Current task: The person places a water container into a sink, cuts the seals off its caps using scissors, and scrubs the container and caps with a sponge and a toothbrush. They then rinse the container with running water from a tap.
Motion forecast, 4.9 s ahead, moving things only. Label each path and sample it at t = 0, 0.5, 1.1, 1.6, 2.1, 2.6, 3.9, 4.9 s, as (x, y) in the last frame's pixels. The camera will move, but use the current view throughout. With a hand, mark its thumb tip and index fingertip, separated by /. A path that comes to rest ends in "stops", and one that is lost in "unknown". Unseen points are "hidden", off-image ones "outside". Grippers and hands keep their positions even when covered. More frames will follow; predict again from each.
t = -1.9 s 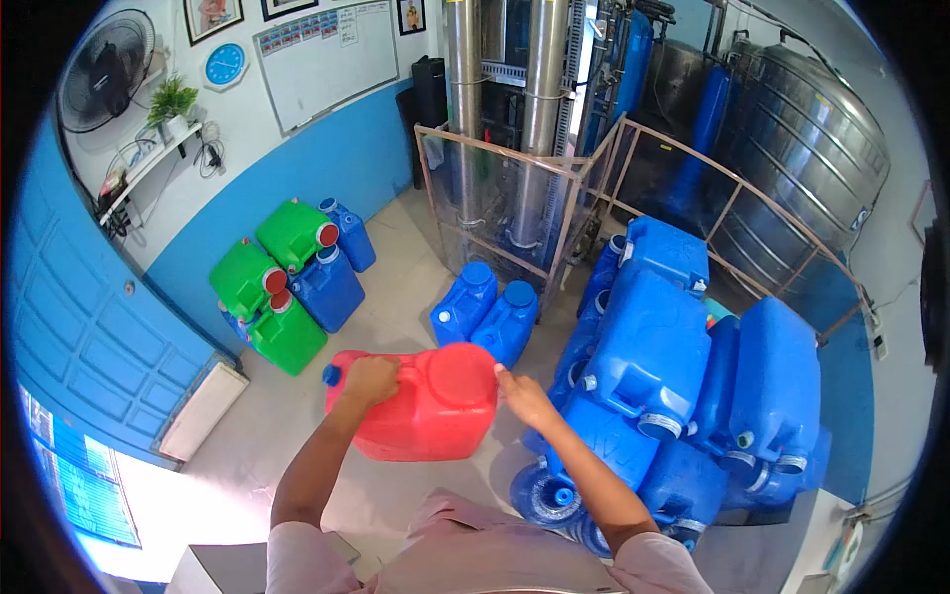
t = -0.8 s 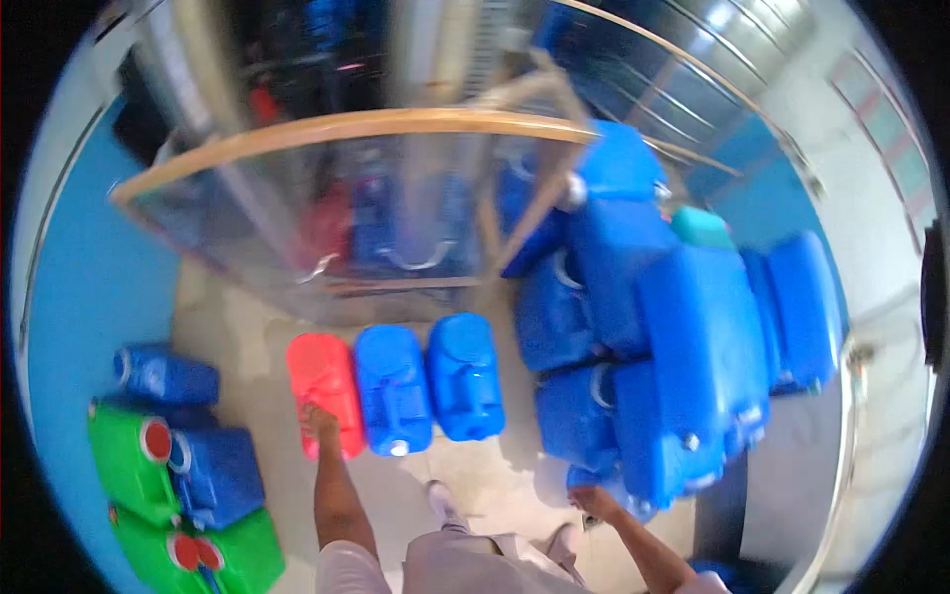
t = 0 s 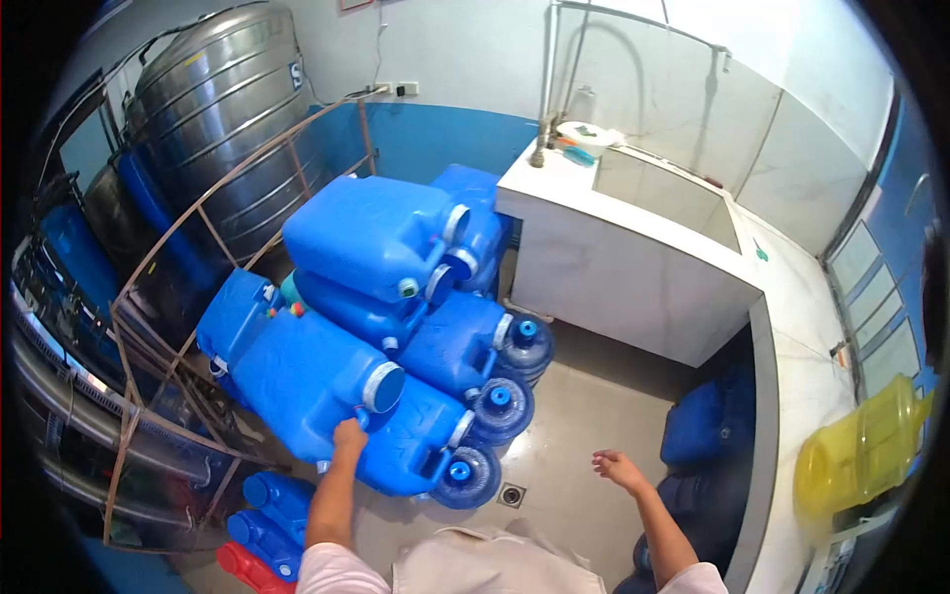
blue water container: (309, 383) (425, 342) (699, 138) (702, 204) (712, 204) (713, 193) (711, 194) (702, 191)
green-handled scissors: (760, 251) (760, 251) (760, 251) (760, 247) (758, 238) (726, 183) (703, 179) (667, 168)
small blue cap: (322, 466) hidden hidden (665, 183) (678, 193) (684, 189) (679, 193) (646, 168)
large blue lid: (384, 388) (480, 195) (729, 122) (729, 206) (741, 207) (741, 199) stops
small plastic cap seal: hidden hidden hidden hidden hidden (693, 180) (686, 182) (652, 157)
large plastic lid seal: (373, 386) (631, 180) (724, 141) (724, 206) (734, 195) (733, 195) (729, 198) (726, 199)
left hand: (361, 433)/(357, 430) (390, 262)/(376, 244) (691, 119)/(691, 108) (703, 197)/(702, 190) (693, 191)/(691, 184) (695, 180)/(687, 180) (692, 184)/(684, 179) (655, 157)/(653, 157)
right hand: (599, 459)/(592, 457) (694, 374)/(685, 376) (755, 270)/(751, 269) (764, 247)/(766, 251) (763, 239)/(764, 242) (730, 182)/(726, 184) (705, 175)/(701, 179) (670, 159)/(668, 170)

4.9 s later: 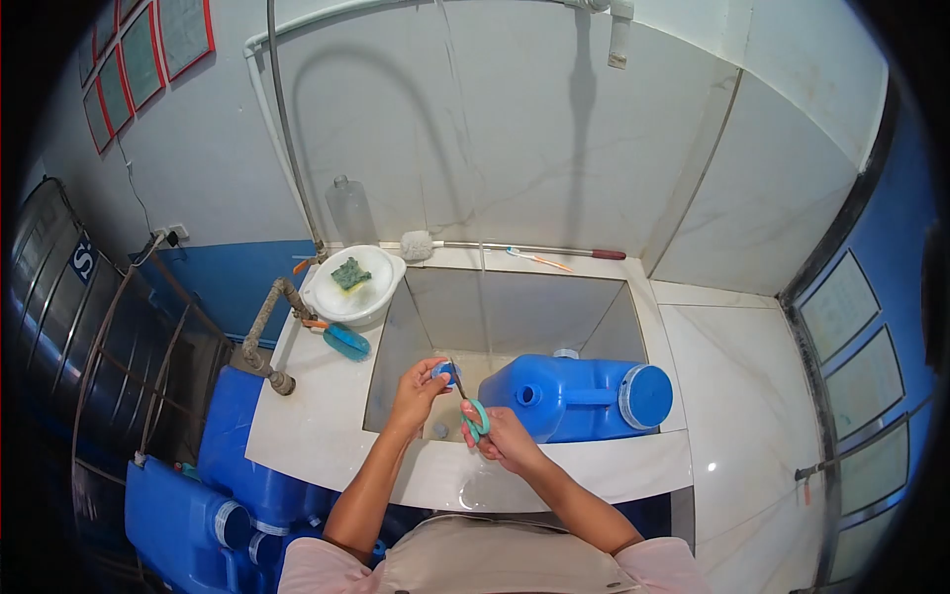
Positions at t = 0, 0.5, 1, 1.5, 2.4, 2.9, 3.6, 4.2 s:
green-handled scissors: (471, 410) (431, 378) (453, 327) (472, 292) (497, 279) (441, 381) (461, 416) (670, 379)
small blue cap: (444, 373) (422, 381) (428, 349) (425, 327) (408, 332) (409, 349) (441, 368) (333, 392)
small plastic cap seal: (442, 370) (421, 380) (430, 349) (430, 324) (477, 311) hidden hidden hidden
left hand: (447, 375)/(448, 361) (433, 388)/(434, 370) (426, 360)/(419, 344) (433, 340)/(422, 335) (414, 335)/(407, 318) (389, 318)/(414, 335) (427, 340)/(448, 353) (388, 363)/(376, 352)
right hand: (468, 404)/(467, 432) (445, 384)/(448, 370) (448, 338)/(454, 328) (466, 311)/(473, 307) (498, 295)/(514, 287) (443, 397)/(453, 411) (459, 429)/(463, 437) (652, 375)/(654, 380)

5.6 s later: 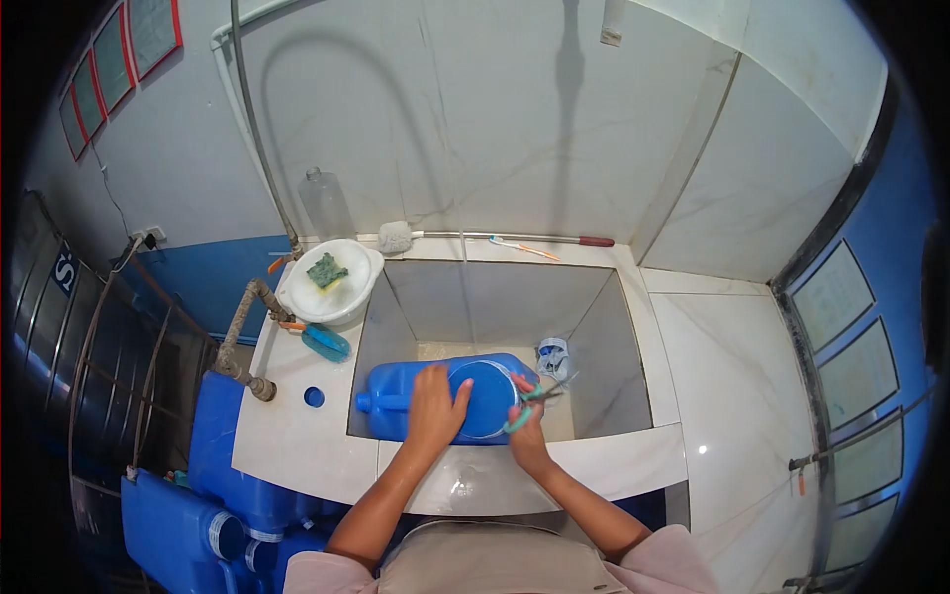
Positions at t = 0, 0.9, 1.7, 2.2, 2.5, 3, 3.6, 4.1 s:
blue water container: (430, 399) (433, 403) (450, 405) stops
green-handled scissors: (533, 399) (526, 393) (578, 283) (663, 311) (621, 311) (512, 353) (410, 340) (552, 276)
large blue lid: (482, 398) (481, 395) (538, 329) (618, 319) (585, 314) (487, 317) (394, 370) (362, 301)
large plastic lid seal: (502, 371) (492, 362) (529, 291) (641, 272) (611, 265) (491, 271) (356, 343) (470, 309)
left hand: (471, 394)/(448, 375) (444, 368)/(456, 361) (420, 289)/(424, 328) (479, 270)/(480, 278) (575, 295)/(571, 296) (483, 308)/(481, 298) (408, 355)/(407, 337) (358, 324)/(347, 305)
right hand: (513, 405)/(520, 384) (507, 387)/(518, 366) (558, 287)/(573, 280) (650, 299)/(654, 304) (622, 305)/(620, 310) (523, 345)/(505, 377) (426, 349)/(423, 327) (544, 281)/(551, 279)

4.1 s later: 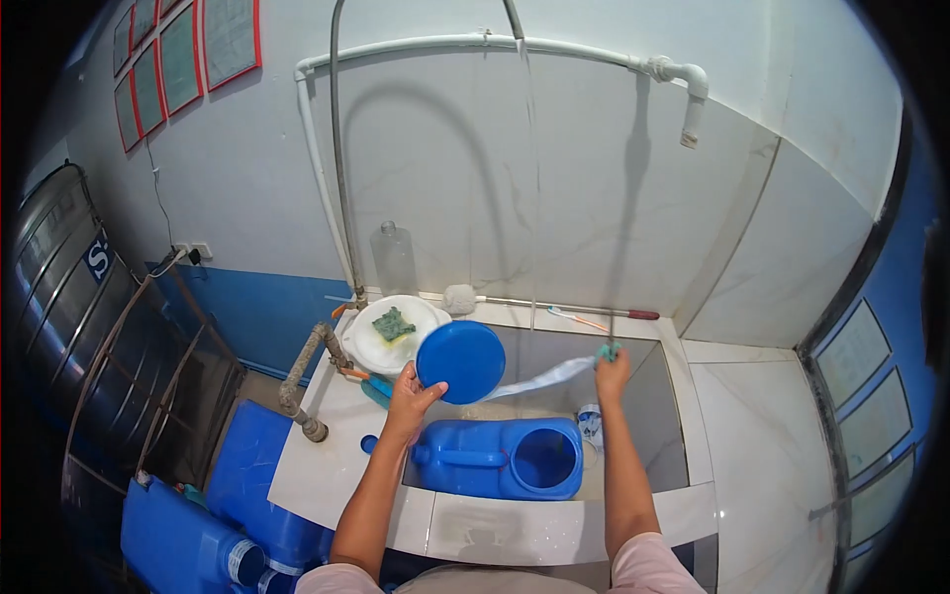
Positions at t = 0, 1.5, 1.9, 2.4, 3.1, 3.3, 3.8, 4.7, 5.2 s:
blue water container: (497, 457) (497, 457) (497, 457) (497, 457) (497, 457) (497, 457) (490, 463) (528, 415) (512, 419)
green-handled scissors: (609, 347) (383, 421) stops
large blue lid: (460, 362) (291, 359) (380, 404) (480, 385) (510, 391) (517, 392) (371, 435) stops
yellow and green sponge: (392, 325) (392, 325) (387, 328) (468, 350) (500, 340) (484, 360) (508, 448) (551, 365) (529, 415)
left hand: (448, 382)/(436, 363) (288, 376)/(266, 354) (369, 411)/(368, 387) (452, 353)/(478, 350) (482, 358)/(510, 357) (479, 365)/(508, 367) (338, 428)/(335, 430) (535, 369)/(515, 386) (499, 384)/(480, 396)
right hand: (603, 351)/(609, 350) (372, 426)/(392, 414) (389, 330)/(404, 323) (472, 362)/(470, 343) (505, 362)/(504, 340) (492, 368)/(489, 349) (516, 454)/(507, 441) (560, 373)/(558, 354) (531, 443)/(522, 425)

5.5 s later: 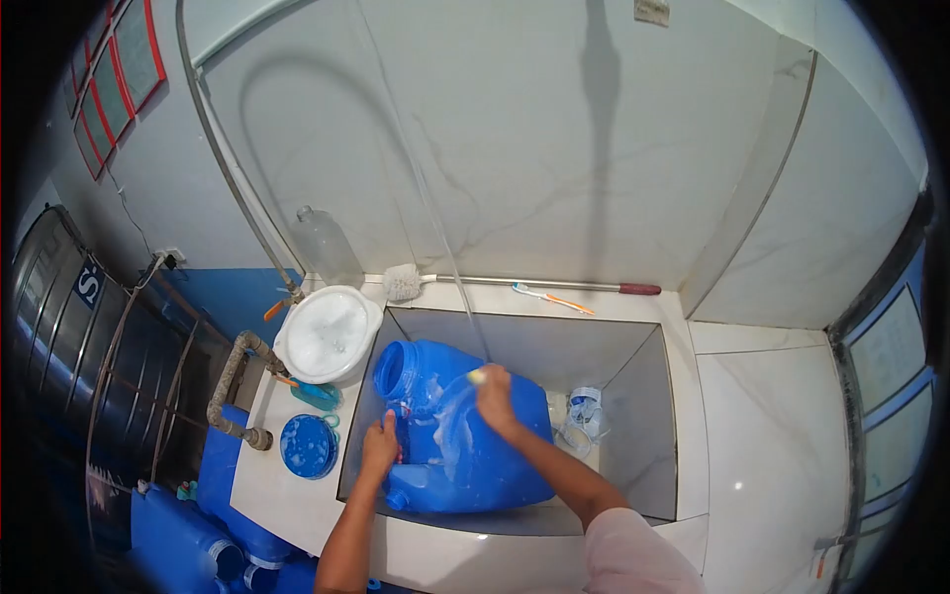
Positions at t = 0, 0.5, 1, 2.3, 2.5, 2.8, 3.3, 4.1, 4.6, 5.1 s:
blue water container: (463, 431) (463, 438) (465, 437) (511, 436) (509, 435) (499, 446) (464, 435) (493, 419) (494, 409) (509, 424)
yellow and green sponge: (478, 379) (528, 375) (545, 369) (577, 377) (584, 386) (570, 382) (503, 420) (531, 365) (454, 429) (578, 372)
left hand: (392, 412)/(396, 430) (385, 413)/(390, 431) (392, 414)/(403, 429) (523, 421)/(514, 394) (525, 421)/(512, 401) (506, 459)/(494, 433) (401, 395)/(403, 404) (455, 401)/(433, 379) (453, 383)/(430, 390) (485, 430)/(481, 417)
right hand: (480, 387)/(480, 372) (517, 385)/(517, 387) (529, 381)/(532, 373) (563, 373)/(568, 358) (578, 378)/(580, 369) (557, 366)/(541, 367) (480, 441)/(490, 417) (530, 382)/(519, 362) (454, 439)/(451, 418) (580, 374)/(584, 363)

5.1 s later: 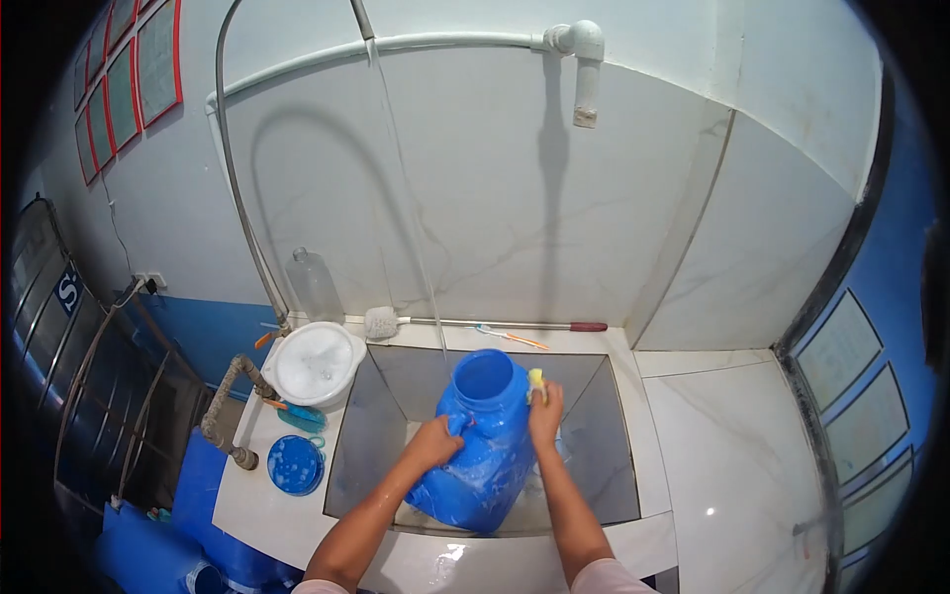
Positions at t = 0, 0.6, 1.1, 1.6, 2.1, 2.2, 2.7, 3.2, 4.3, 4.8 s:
blue water container: (478, 445) (491, 503) (481, 522) (477, 515) (475, 497) (481, 496) (496, 504) (486, 510) (448, 443) (464, 423)
yellow and green sponge: (536, 382) hidden hidden hidden hidden hidden hidden hidden (647, 430) (647, 430)
left hand: (460, 440)/(456, 430) (503, 530)/(505, 513) (464, 592)/(471, 587) (478, 576)/(486, 567) (496, 517)/(495, 513) (494, 521)/(495, 517) (474, 589)/(469, 591) (481, 563)/(477, 566) (414, 426)/(404, 425) (442, 388)/(427, 373)
right hand: (538, 393)/(541, 384) (563, 525)/(556, 519) (499, 500)/(492, 490) (501, 498)/(496, 489) (561, 495)/(561, 484) (563, 499)/(568, 488) (525, 492)/(517, 481) (537, 545)/(536, 534) (445, 346)/(441, 353) (436, 344)/(432, 349)

